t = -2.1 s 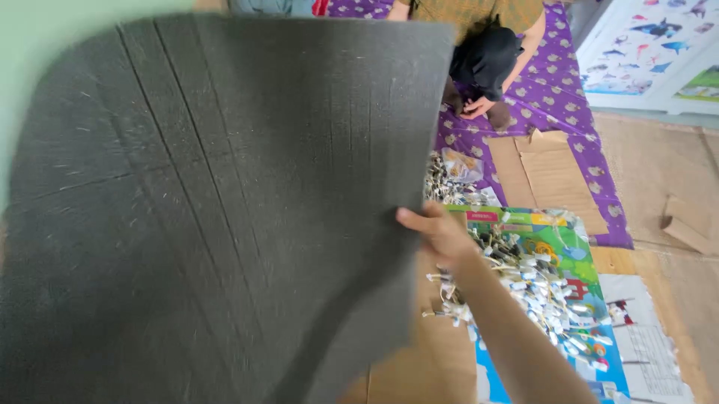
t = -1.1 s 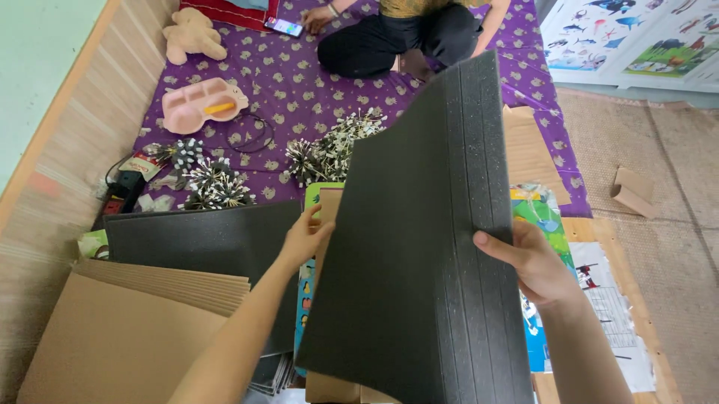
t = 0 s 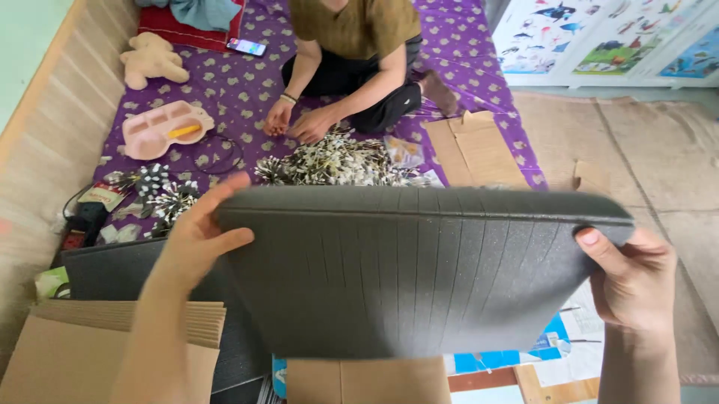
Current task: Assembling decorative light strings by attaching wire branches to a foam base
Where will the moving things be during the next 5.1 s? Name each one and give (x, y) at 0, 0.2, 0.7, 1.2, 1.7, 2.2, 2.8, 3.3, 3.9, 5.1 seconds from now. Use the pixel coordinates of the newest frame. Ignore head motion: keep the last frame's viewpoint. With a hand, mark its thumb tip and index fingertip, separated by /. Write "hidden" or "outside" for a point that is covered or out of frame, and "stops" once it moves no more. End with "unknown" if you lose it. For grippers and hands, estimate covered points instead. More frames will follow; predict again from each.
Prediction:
large dark gray foam sheet: (410, 269) (451, 246) (338, 284) (366, 256) (313, 289) (315, 308) (346, 310) (339, 311) (339, 309) (342, 302)
left hand: (245, 229)/(236, 173) (255, 256)/(258, 236) (257, 235)/(276, 233) (304, 223)/(322, 232) (241, 263)/(238, 252) (255, 272)/(243, 258) (264, 292)/(268, 292) (272, 231)/(259, 223) (263, 228)/(267, 229) (274, 212)/(276, 217)
right hand: (580, 238)/(578, 220) (608, 247)/(627, 249) (420, 326)/(467, 236) (427, 321)/(427, 305) (400, 278)/(400, 277) (392, 299)/(402, 287) (408, 338)/(408, 305) (356, 353)/(363, 310) (357, 349)/(365, 309) (359, 344)/(367, 306)

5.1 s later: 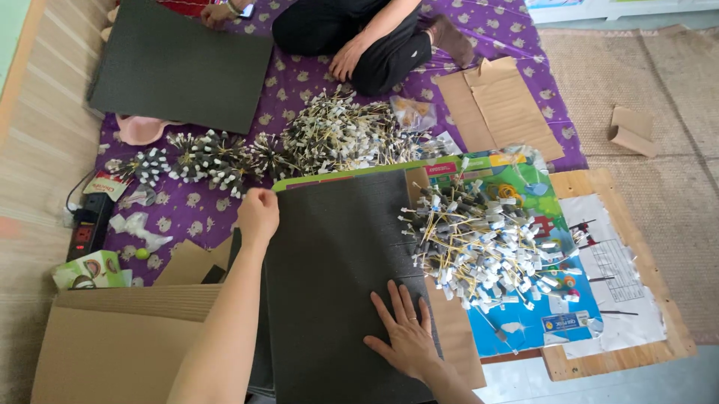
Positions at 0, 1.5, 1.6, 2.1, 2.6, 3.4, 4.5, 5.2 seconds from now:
small gray foam strip: (275, 189) (266, 168) (256, 166) (363, 290) (378, 318) (379, 304) (429, 350) (418, 398)
yellow wire with white connectors: hidden hidden hidden hidden hidden (409, 282) (391, 328) (374, 387)
left hand: (267, 196)/(270, 201) (253, 160)/(248, 151) (238, 159)/(233, 151) (365, 293)/(354, 257) (369, 325)/(365, 331) (393, 317)/(389, 310) (424, 369)/(425, 322) (410, 357)/outside
right hand: (365, 336)/(372, 293) (364, 339)/(371, 295) (365, 340)/(371, 295) (387, 296)/(380, 298) (451, 259)/(444, 257) (420, 296)/(406, 264) (449, 359)/(449, 359) outside/(446, 400)

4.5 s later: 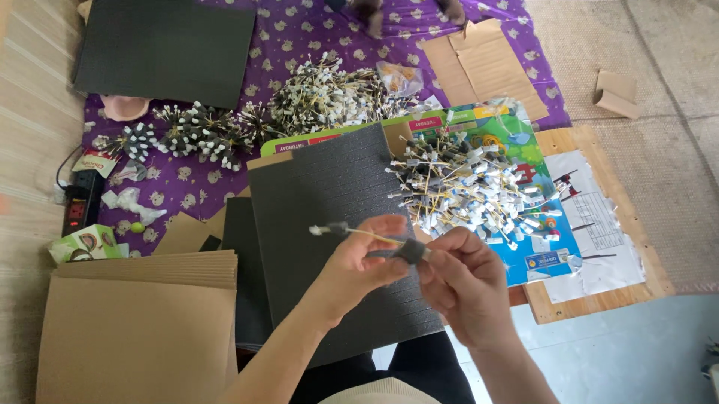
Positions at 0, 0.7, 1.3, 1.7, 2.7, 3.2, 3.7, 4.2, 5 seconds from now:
small gray foam strip: (411, 251) (403, 295) (412, 251) (406, 249) (387, 289) hidden hidden hidden hidden
yellow wire with white connectors: (376, 236) (363, 290) (382, 239) (369, 246) (367, 244) (392, 250) (381, 274) (386, 272) (465, 200)
small gray foam strip: hidden hidden hidden hidden hidden hidden (274, 160) (215, 160) (343, 239)
left hand: (406, 261)/(408, 234) (396, 265)/(409, 311) (414, 299)/(427, 288) (407, 274)/(420, 255) (390, 280)/(381, 283) (299, 186)/(291, 164) (298, 185)/(288, 153) (197, 140)/(194, 138) (349, 223)/(356, 203)
right hand: (430, 257)/(430, 257) (424, 291)/(427, 288) (433, 246)/(437, 254) (428, 263)/(427, 262) (403, 270)/(401, 282) (391, 251)/(387, 243) (389, 272)/(386, 245) (398, 266)/(390, 240) (430, 204)/(422, 200)

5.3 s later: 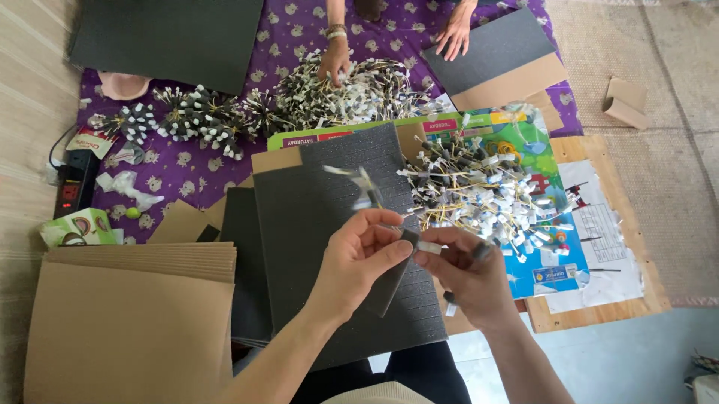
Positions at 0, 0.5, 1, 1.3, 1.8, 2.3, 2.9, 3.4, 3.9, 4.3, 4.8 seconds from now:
yellow wire with white connectors: (470, 272) (476, 286) (479, 294) (481, 302) (480, 309) (492, 297) (491, 309) (481, 310) (437, 292) (436, 279) (394, 262)
small gray foam strip: (395, 273) (391, 293) (395, 298) (416, 277) (396, 281) (428, 284) (421, 271) (415, 281) hidden hidden hidden
yellow wire with white connectors: (391, 227) (383, 217) (378, 227) (392, 236) (360, 293) (391, 243) (384, 247) (367, 278) (423, 266) hidden hidden
yellow wire with white connectors: (354, 176) (305, 209) (305, 209) (305, 209) (305, 209) (305, 209) (305, 209) (305, 209) (305, 209) (303, 207) (335, 243)
left hand: (408, 247)/(404, 221) (411, 263)/(398, 244) (419, 265)/(398, 253) (414, 264)/(386, 256) (388, 236)/(386, 254) (441, 324)/(422, 321) (415, 291)/(416, 235) (416, 303)/(395, 231) (425, 327)/(417, 320) (317, 216)/(316, 207) (311, 187)/(309, 184)
right hand: (419, 257)/(418, 241) (434, 262)/(435, 256) (433, 273)/(434, 268) (426, 284)/(433, 274) (423, 312)/(420, 299) (446, 273)/(448, 276) (431, 293)/(438, 285) (442, 279)/(430, 283) (400, 302)/(396, 266) (421, 237)/(394, 257) (360, 245)/(358, 240)

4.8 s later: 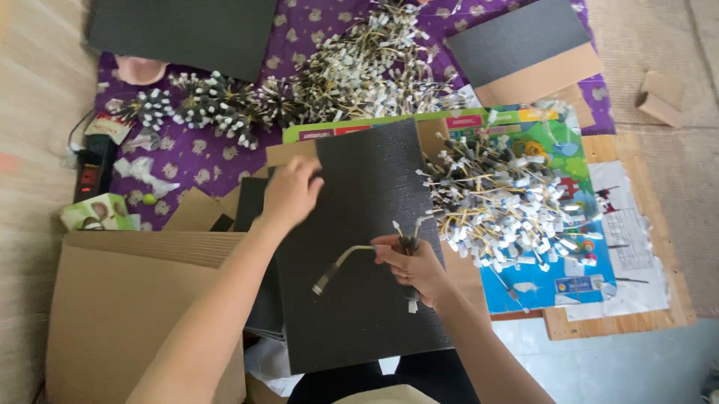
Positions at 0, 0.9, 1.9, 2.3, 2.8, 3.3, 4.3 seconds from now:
yellow wire with white connectors: (410, 269) (408, 268) (453, 312) (451, 315) (467, 320) (470, 316) (477, 329)
yellow wire with white connectors: (351, 249) (354, 252) (382, 271) (384, 278) (377, 285) (386, 321) (377, 310)
small gray foam strip: hidden (248, 157) (369, 317) (365, 322) (403, 282) (412, 288) (419, 286)
left hand: (327, 186)/(325, 182) (236, 143)/(241, 136) (401, 281)/(394, 232) (402, 274)/(371, 256) (379, 292)/(394, 293) (411, 290)/(415, 260) (419, 315)/(425, 261)
right hand: (376, 251)/(373, 244) (380, 245)/(377, 251) (414, 285)/(415, 282) (403, 298)/(409, 299) (437, 291)/(435, 278) (421, 300)/(422, 304) (443, 299)/(443, 296)

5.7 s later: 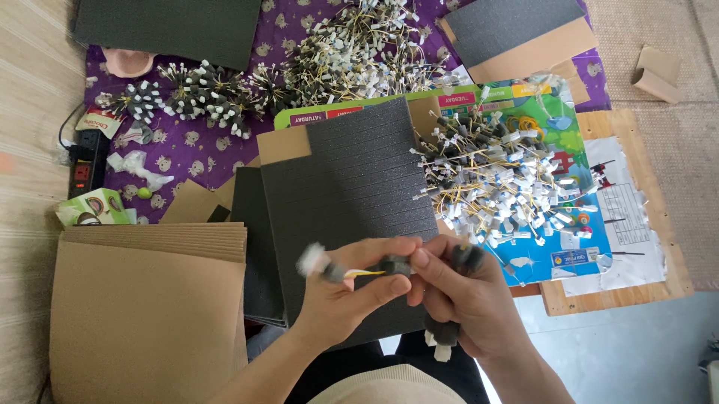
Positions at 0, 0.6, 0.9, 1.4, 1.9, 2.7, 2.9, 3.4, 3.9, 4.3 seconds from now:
yellow wire with white connectors: (455, 292) (503, 260) (509, 238) (433, 260) (400, 257) (401, 256) (412, 265) (431, 276) (414, 283) (451, 277)
yellow wire with white connectors: hidden (448, 182) (434, 194) (368, 242) (356, 238) (348, 236) (353, 208) (367, 213) (363, 196) (373, 206)
small gray foam strip: hidden hidden hidden hidden (290, 165) (247, 211) (334, 273) (361, 282) (359, 285) (391, 250)
left hand: (405, 283)/(411, 243) (448, 197)/(446, 188) (428, 202)/(423, 204) (356, 218)/(360, 222) (309, 168)/(303, 167) (236, 163)/(231, 148) (360, 243)/(355, 196) (388, 243)/(379, 197) (385, 230)/(353, 228) (371, 270)/(389, 273)
right hand: (420, 254)/(420, 269) (500, 214)/(477, 222) (498, 211)/(499, 190) (407, 234)/(398, 226) (386, 228)/(379, 225) (383, 228)/(377, 226) (387, 231)/(384, 224) (403, 248)/(406, 248) (388, 274)/(382, 258) (428, 246)/(429, 242)

